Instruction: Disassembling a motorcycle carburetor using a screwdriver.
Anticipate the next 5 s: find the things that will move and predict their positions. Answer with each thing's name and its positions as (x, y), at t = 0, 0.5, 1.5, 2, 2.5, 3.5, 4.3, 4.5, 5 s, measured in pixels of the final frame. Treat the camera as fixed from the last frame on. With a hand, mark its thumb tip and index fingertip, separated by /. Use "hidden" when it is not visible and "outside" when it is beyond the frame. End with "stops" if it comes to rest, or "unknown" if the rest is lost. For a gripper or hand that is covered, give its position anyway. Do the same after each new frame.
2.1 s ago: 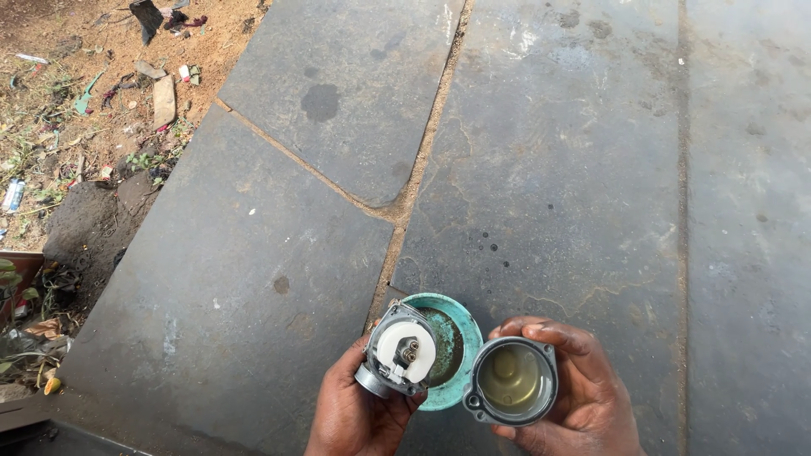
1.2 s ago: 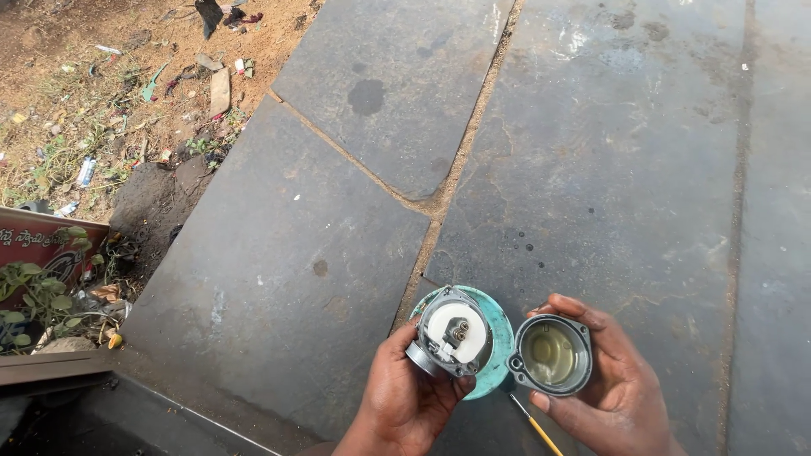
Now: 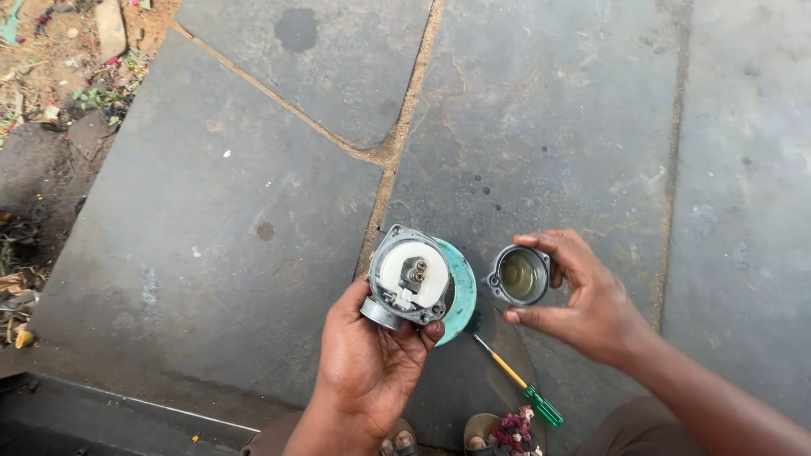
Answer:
grey metal carburetor body: (407, 281) (393, 281) (412, 280) (417, 284) (434, 267) (437, 273) (440, 275) (433, 277) (425, 284)
metal carburetor float bowl: (520, 275) (516, 242) (505, 259) stops
white plastic float: (413, 274) (400, 276) (419, 274) (425, 277) (445, 258) (447, 263) (447, 265) (439, 267) (431, 276)
left hand: (370, 274)/(412, 263) (359, 272)/(398, 258) (374, 272)/(410, 263) (376, 267)/(416, 263) (393, 251)/(431, 246) (402, 266)/(441, 258) (408, 272)/(444, 257) (402, 275)/(439, 260) (391, 277)/(426, 257)
right hand: (507, 322)/(515, 241) (503, 280)/(520, 242) (504, 421)/(513, 393) unknown

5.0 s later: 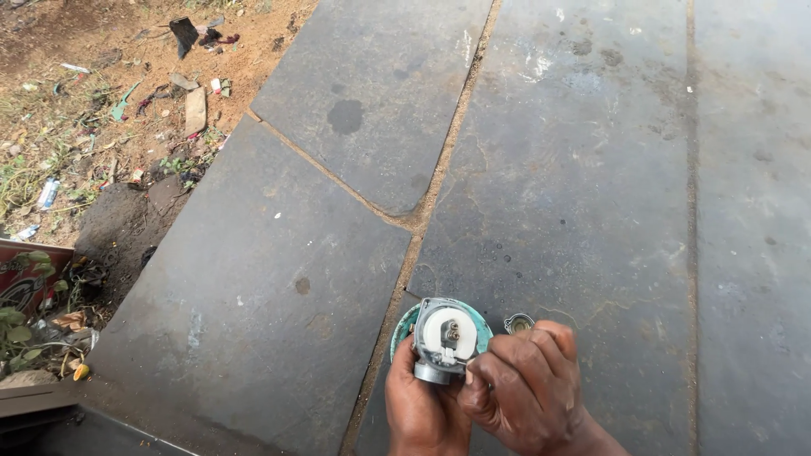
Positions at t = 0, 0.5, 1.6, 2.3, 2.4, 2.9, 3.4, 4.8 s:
grey metal carburetor body: (444, 342) (446, 344) (449, 331) (455, 337) (455, 334) (441, 331) (440, 332) (500, 381)
white plastic float: (450, 334) (450, 339) (454, 325) (459, 333) (459, 330) (442, 326) (440, 328) (522, 379)
thin metal float pin: (459, 360) (464, 367) (471, 353) (473, 363) (474, 358) (498, 366) hidden hidden
left hand: (414, 333)/(445, 318) (414, 336)/(445, 318) (419, 327)/(457, 315) (430, 334)/(454, 314) (430, 331)/(456, 311) (413, 326)/(447, 308) (413, 330)/(458, 313) (481, 347)/(512, 361)
right hand: (472, 367)/(482, 360) (472, 374)/(483, 366) (492, 349)/(504, 350) (477, 372)/(492, 363) (474, 371)/(494, 362) (514, 356)/(523, 362) (478, 388)/(476, 377) (544, 408)/(509, 355)

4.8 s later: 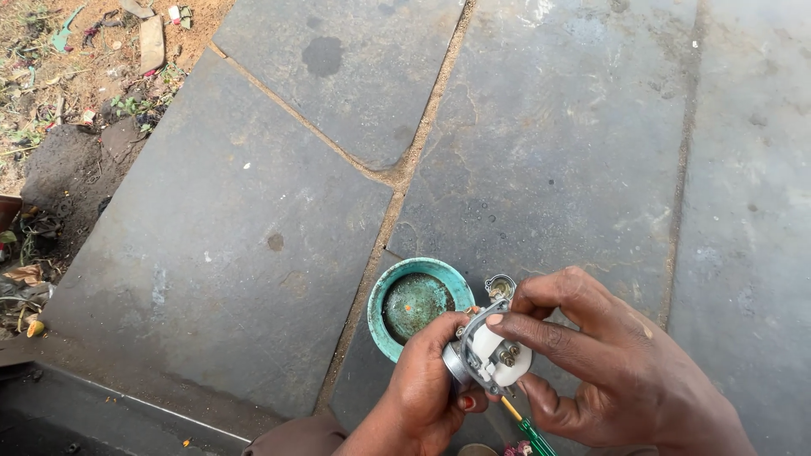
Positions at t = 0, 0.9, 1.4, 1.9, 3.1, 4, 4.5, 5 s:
grey metal carburetor body: (479, 352) (495, 343) (495, 346) (491, 350) (472, 332) hidden hidden (499, 352)
white plastic float: (503, 352) (555, 359) (556, 356) (557, 359) (648, 302) hidden hidden (505, 297)
left hand: (460, 317)/(492, 331) (465, 314)/(501, 329) (465, 314)/(500, 326) (458, 316)/(489, 320) (438, 308)/(473, 314) unknown
right hand: (525, 381)/(491, 328) (561, 380)/(557, 320) (554, 381)/(553, 317) (562, 377)/(557, 319) (707, 308)/(594, 277) unknown

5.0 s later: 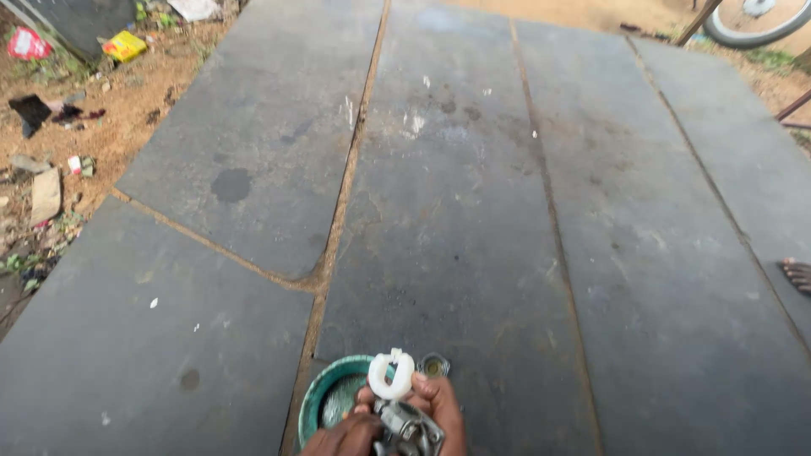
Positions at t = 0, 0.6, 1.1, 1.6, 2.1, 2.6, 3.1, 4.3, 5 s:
grey metal carburetor body: (405, 431) outside (360, 442) (291, 429) (321, 435) (256, 422) (270, 411) (370, 382) (331, 378)
white plastic float: (390, 375) (382, 377) (380, 373) (389, 362) (384, 370) (409, 336) (432, 371) (421, 359) (421, 359)
left hand: (371, 438)/(367, 429) outside/(338, 440) (330, 439)/(331, 414) (249, 435)/(280, 406) (284, 434)/(303, 407) (233, 418)/(273, 401) (246, 410)/(286, 393) (330, 371)/(357, 362) (284, 375)/(311, 355)
right hand: (419, 377)/(374, 382) (413, 379)/(356, 384) (410, 373)/(355, 373) (413, 366)/(362, 366) (413, 372)/(361, 370) (442, 335)/(408, 342) (432, 381)/(441, 356) (377, 380)/(358, 390) (442, 368)/(434, 365)

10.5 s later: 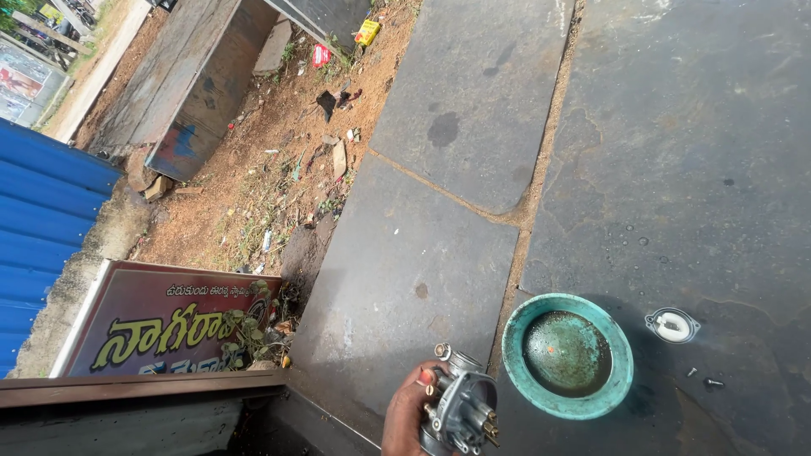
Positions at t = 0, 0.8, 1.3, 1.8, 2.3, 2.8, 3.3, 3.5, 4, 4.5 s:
grey metal carburetor body: (459, 405) (462, 412) (466, 393) (454, 351) (583, 440) (494, 386) (472, 414) (483, 414) outside (451, 319)
yellow-sleeved screwdriver shaft: hidden hidden hidden hidden (687, 337) (657, 337) (642, 343) (639, 353) (623, 426) (727, 343)
green screwdriver handle: hidden hidden hidden hidden hidden (484, 330) (519, 369) (530, 373) (624, 287) (712, 206)
left hand: (477, 409)/(460, 382) (453, 393)/(446, 372) (426, 366)/(446, 364) (413, 333)/(441, 336) (576, 422)/(576, 404) (475, 350)/(495, 372) (459, 357)/(497, 378) (468, 352)/(501, 368) (555, 445)/outside (422, 311)/(462, 303)

